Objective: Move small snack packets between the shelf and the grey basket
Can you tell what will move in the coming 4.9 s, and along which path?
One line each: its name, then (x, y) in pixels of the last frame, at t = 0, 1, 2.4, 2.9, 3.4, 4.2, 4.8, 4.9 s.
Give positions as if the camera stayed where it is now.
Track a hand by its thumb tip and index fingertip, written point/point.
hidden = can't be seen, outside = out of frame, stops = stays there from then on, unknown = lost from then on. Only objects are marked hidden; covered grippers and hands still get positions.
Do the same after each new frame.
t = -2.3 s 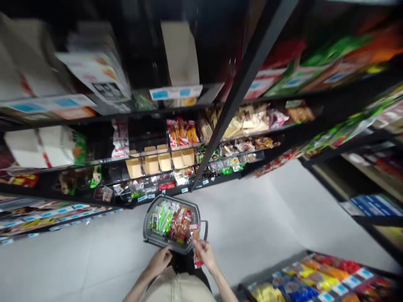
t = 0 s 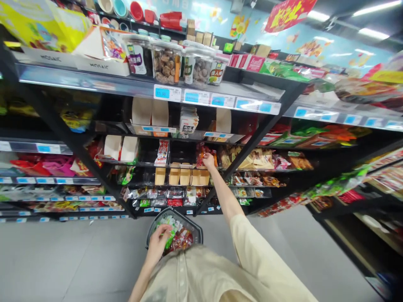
white snack packet with black lettering: hidden hidden (176, 225) (180, 221) (186, 215) (200, 218) (195, 217) (193, 217)
left hand: (170, 229)/(171, 230) (157, 247)/(158, 247) (167, 240)/(167, 239) unknown
right hand: (201, 157)/(203, 154) (186, 286)/(188, 289) (181, 292)/(188, 282) unknown

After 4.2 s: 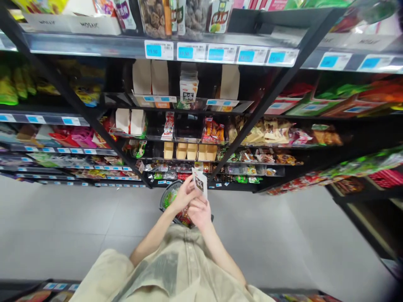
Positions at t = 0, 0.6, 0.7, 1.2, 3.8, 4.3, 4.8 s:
white snack packet with black lettering: (200, 183) (195, 182) (192, 182) (184, 182) (189, 93) stops
left hand: (200, 191)/(200, 181) (194, 182)/(196, 181) (194, 183)/(195, 183) (188, 186)/(192, 186) (166, 215)/(168, 212) unknown
right hand: (199, 193)/(201, 203) (199, 190)/(197, 191) (196, 190)/(196, 191) (192, 181)/(195, 186) (204, 229)/(204, 229) (217, 221)/(215, 220) (208, 215)/(206, 213)

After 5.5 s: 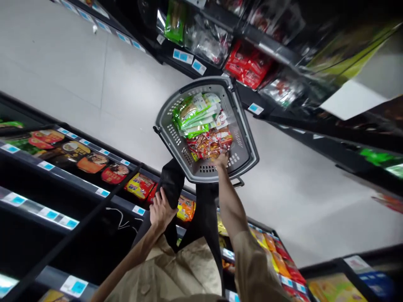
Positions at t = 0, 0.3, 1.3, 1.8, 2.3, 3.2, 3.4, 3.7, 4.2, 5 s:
right hand: (213, 157)/(221, 150) (210, 159)/(215, 152) (206, 162)/(207, 161) (199, 291)/(200, 273) unknown

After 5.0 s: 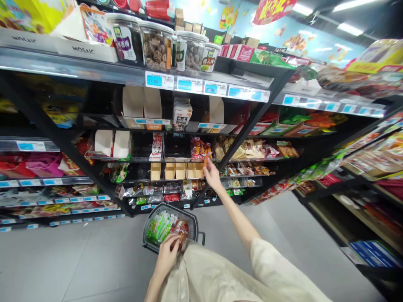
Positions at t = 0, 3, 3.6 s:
right hand: (204, 167)/(204, 160) (192, 269)/(184, 266) (164, 229)/(163, 228)

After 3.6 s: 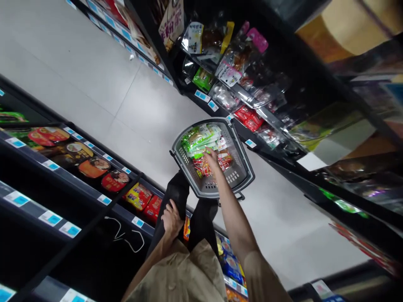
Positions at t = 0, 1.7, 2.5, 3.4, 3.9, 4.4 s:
green and white snack packet: (203, 148) hidden hidden hidden outside (166, 129)
left hand: (182, 215)/(171, 200) (196, 284)/(200, 263) unknown

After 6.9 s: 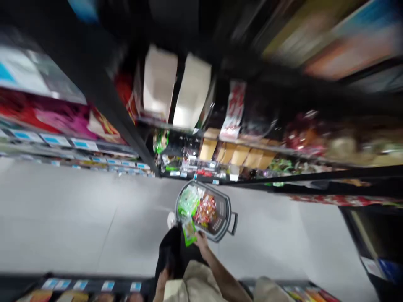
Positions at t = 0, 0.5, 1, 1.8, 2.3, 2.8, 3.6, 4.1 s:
green and white snack packet: (189, 231) (207, 244) (242, 268) outside outside outside outside outside

